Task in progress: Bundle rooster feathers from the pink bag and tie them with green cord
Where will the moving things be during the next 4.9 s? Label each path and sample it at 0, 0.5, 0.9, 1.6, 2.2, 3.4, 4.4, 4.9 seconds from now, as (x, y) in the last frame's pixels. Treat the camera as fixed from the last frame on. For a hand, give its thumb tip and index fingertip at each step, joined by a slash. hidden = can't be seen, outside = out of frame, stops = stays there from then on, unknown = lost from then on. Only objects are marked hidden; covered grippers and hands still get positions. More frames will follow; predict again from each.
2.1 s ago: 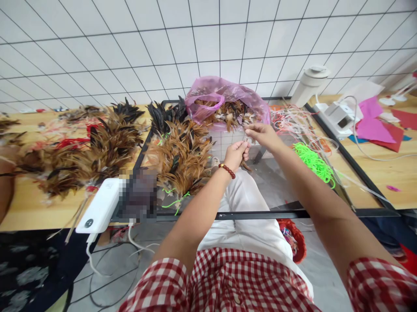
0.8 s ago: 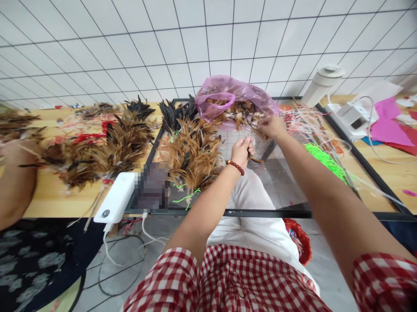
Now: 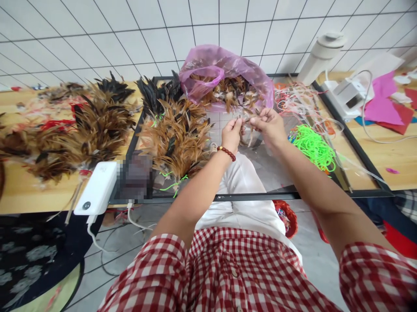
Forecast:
small bunch of brown feathers: (242, 132) (243, 134) (236, 130) (244, 136) (244, 142) (240, 135) stops
left hand: (242, 115)/(243, 120) (242, 113)/(244, 116) (229, 109)/(233, 113) (244, 112)/(245, 116) (250, 119)/(249, 125) (236, 113)/(237, 121) (240, 112)/(240, 121) (242, 113)/(243, 119)
right hand: (248, 120)/(260, 117) (245, 121)/(253, 119) (241, 136)/(242, 137) (243, 124)/(253, 120) (264, 106)/(262, 116) (304, 227)/(296, 224) (244, 119)/(247, 124) (240, 120)/(246, 129)

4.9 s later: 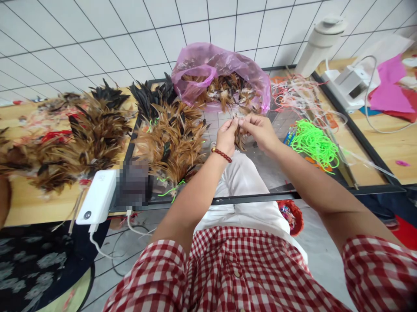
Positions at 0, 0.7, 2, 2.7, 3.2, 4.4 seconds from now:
small bunch of brown feathers: (239, 136) (242, 143) (232, 136) (238, 135) (227, 133) (238, 136)
left hand: (238, 112)/(239, 118) (254, 121)/(251, 129) (223, 111)/(227, 122) (235, 111)/(238, 116) (214, 104)/(222, 114) (235, 109)/(237, 118)
right hand: (235, 120)/(243, 129) (246, 121)/(248, 124) (247, 116)/(244, 112) (232, 121)/(246, 119) (254, 135)/(253, 134) (233, 118)/(244, 124)

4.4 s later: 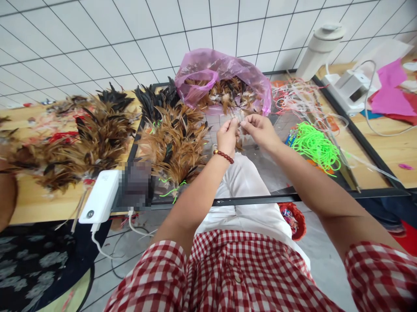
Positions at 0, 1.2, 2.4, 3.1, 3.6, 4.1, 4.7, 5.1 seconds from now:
small bunch of brown feathers: (238, 138) (243, 141) (245, 144) (245, 146) (241, 143) (239, 141) (240, 141) (240, 138)
left hand: (236, 112)/(237, 121) (244, 118)/(243, 127) (248, 117)/(246, 130) (253, 119)/(251, 131) (233, 115)/(235, 126) (229, 117)/(232, 125) (231, 116)/(233, 126) (235, 115)/(238, 123)
right hand: (234, 120)/(244, 127) (239, 128)/(241, 118) (249, 123)/(238, 112) (244, 123)/(247, 125) (250, 108)/(252, 109) (260, 116)/(258, 114) (249, 127)/(246, 128) (240, 117)/(248, 117)

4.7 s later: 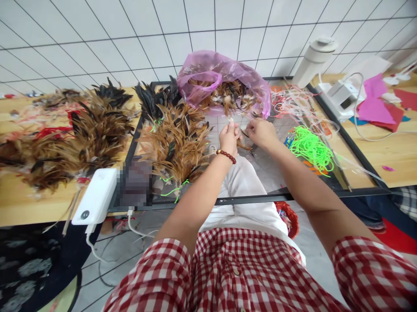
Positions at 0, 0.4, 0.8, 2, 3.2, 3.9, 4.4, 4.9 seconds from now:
small bunch of brown feathers: (242, 142) (242, 139) (246, 137) (238, 137) (246, 144) (251, 141) (234, 139) (240, 135)
single dark feather: hidden hidden hidden hidden hidden hidden (256, 154) (251, 119)
left hand: (233, 117)/(236, 127) (238, 117)/(240, 125) (241, 118)/(243, 120) (233, 118)/(235, 122) (249, 119)/(248, 127) (252, 118)/(252, 122) (229, 113)/(233, 118) (238, 118)/(239, 122)
right hand: (249, 129)/(247, 130) (243, 119)/(250, 120) (239, 121)/(252, 121) (238, 127)/(241, 131) (245, 118)/(249, 121) (245, 119)/(250, 125) (254, 154)/(255, 149) (246, 120)/(252, 122)

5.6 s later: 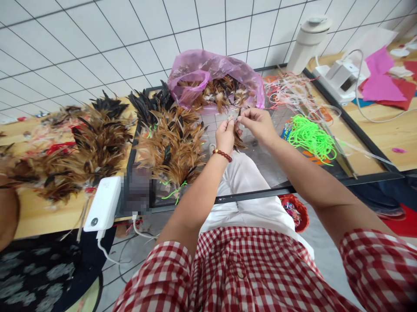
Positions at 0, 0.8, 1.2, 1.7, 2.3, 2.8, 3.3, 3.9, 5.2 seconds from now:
small bunch of brown feathers: (237, 134) (238, 138) (236, 136) (244, 144) (239, 142) (236, 138) (236, 135) (239, 137) (229, 136)
single dark feather: (238, 120) (238, 132) hidden hidden hidden hidden hidden hidden hidden
left hand: (235, 116)/(236, 121) (238, 121)/(237, 126) (236, 118)/(236, 124) (254, 122)/(249, 130) (234, 120)/(236, 127) (228, 119)/(230, 126) (229, 120)/(231, 124) (238, 116)/(237, 124) (222, 118)/(224, 123)
right hand: (235, 119)/(241, 122) (237, 128)/(237, 131) (236, 122)/(239, 119) (244, 122)/(245, 124) (250, 107)/(251, 107) (244, 114)/(244, 117) (234, 128)/(241, 132) (245, 121)/(246, 124) (242, 119)/(241, 121)

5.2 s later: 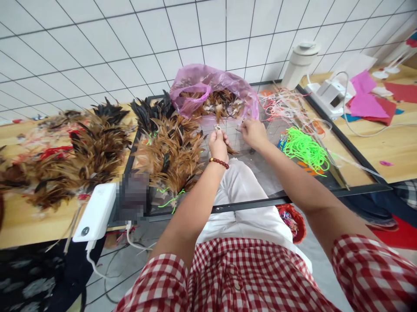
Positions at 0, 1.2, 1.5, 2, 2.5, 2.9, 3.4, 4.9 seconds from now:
small bunch of brown feathers: (227, 145) (231, 144) (233, 145) (234, 145) (235, 146) (237, 147) (237, 145) (241, 146)
blue thread snips: (282, 142) (282, 142) (282, 142) (278, 146) (275, 145) (273, 140) (296, 137) hidden
pile of neon green cords: (305, 149) (305, 149) (305, 149) (305, 149) (305, 149) (310, 155) (287, 150) (305, 149)
left hand: (221, 127)/(224, 133) (226, 129)/(227, 133) (227, 128)/(228, 134) (230, 127)/(230, 134) (230, 128)/(230, 134) (236, 127)/(236, 136) (235, 127)/(234, 135) (241, 129)/(241, 137)
right hand: (240, 129)/(239, 131) (298, 100)/(296, 102) (277, 146)/(279, 142) (273, 150)/(280, 144) (278, 151)/(276, 143) (279, 142)/(276, 136) (288, 137)/(286, 135) (243, 126)/(248, 133)

